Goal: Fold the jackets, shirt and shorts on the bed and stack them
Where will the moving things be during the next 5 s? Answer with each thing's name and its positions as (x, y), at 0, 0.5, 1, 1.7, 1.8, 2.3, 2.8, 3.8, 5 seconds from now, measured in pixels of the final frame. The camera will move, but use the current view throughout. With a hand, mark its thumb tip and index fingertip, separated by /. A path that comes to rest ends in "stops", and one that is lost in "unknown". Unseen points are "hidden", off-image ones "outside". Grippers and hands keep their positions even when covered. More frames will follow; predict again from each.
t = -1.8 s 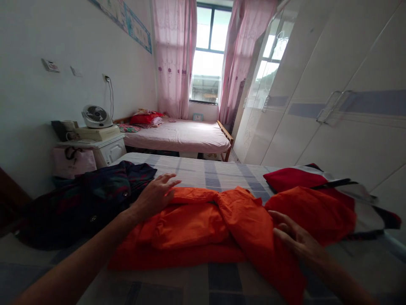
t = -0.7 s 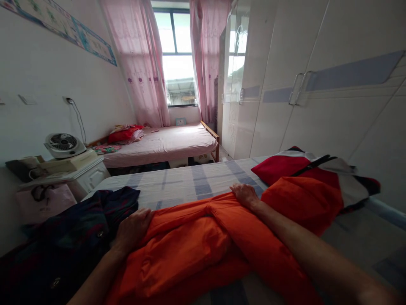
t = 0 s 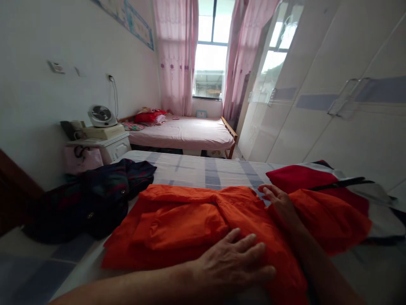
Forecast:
orange hooded jacket: (219, 225) (234, 227) (223, 227) (214, 225) (212, 226) (216, 224) (203, 227) (203, 225) (157, 227)
left hand: (256, 283)/(274, 269) (244, 207)/(248, 210) (191, 216)/(196, 218) (150, 200)/(155, 202) (147, 206)/(151, 211) (180, 219)/(183, 203) (180, 218)/(182, 203) (187, 212)/(192, 197) (117, 282)/(130, 267)
right hand: (264, 188)/(259, 188) (276, 189)/(264, 190) (236, 204)/(229, 191) (214, 232)/(207, 212) (209, 234)/(203, 218) (327, 216)/(381, 205) (247, 227)/(237, 214) (266, 217)/(263, 214) (143, 180)/(149, 187)

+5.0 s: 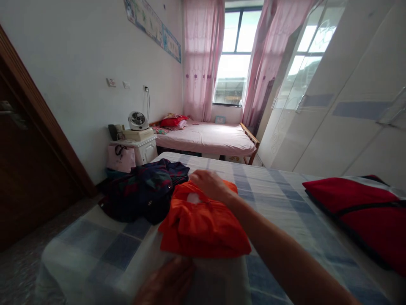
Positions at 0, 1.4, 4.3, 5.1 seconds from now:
orange hooded jacket: (204, 220) (249, 229) (365, 184) (365, 184)
left hand: (179, 260)/(182, 252) (211, 183)/(210, 186) (213, 200)/(210, 199) (177, 194)/(171, 179)
right hand: (192, 177)/(194, 185) (262, 205)/(254, 205) (395, 203)/outside (281, 208)/(276, 204)

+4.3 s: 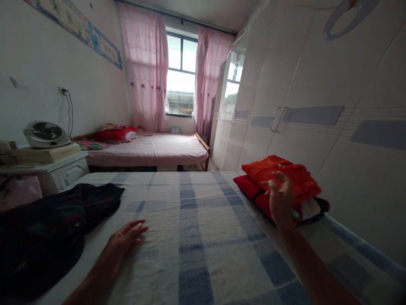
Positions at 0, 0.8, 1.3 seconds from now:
dark navy patterned shirt: (51, 233) (0, 247) (41, 233)
left hand: (144, 223)/(145, 221) (87, 232)/(78, 214) (54, 201)/(62, 196)
right hand: (271, 182)/(277, 174) (215, 207)/(214, 205) (215, 208)/(212, 206)

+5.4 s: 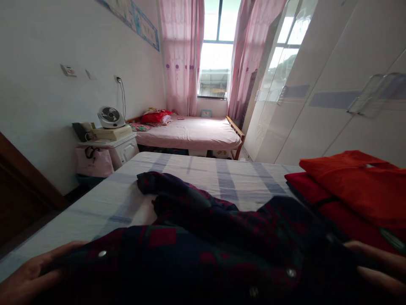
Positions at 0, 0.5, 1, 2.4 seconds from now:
dark navy patterned shirt: hidden (196, 253) (205, 210) (208, 233)

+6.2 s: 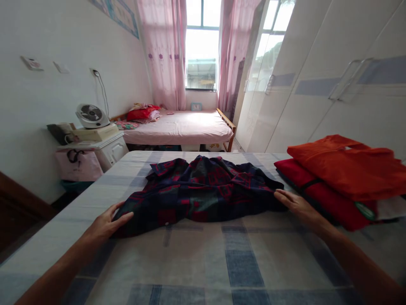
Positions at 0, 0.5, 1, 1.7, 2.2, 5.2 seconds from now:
dark navy patterned shirt: (203, 191) (206, 215) (206, 225) (207, 226) (204, 223) (212, 153)
left hand: (136, 208)/(130, 201) (104, 237)/(110, 230) (109, 237)/(113, 226) (128, 237)/(133, 221) (129, 226)/(128, 229) unknown
right hand: (273, 193)/(271, 191) (316, 217)/(312, 214) (302, 216)/(295, 215) (290, 215)/(282, 213) (283, 235)/(271, 230) (315, 109)/(315, 104)

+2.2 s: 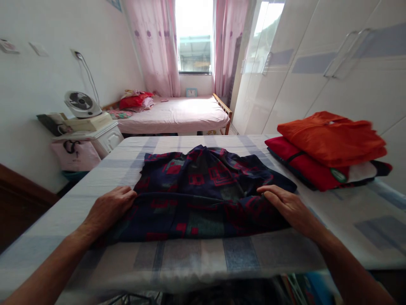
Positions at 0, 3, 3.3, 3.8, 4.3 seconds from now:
dark navy patterned shirt: (200, 195) (205, 131) (200, 42) (205, 185) (205, 194)
right hand: (264, 194)/(256, 193) (299, 79)/(301, 75) outside (294, 217)/(285, 207) (320, 226)/(306, 218)

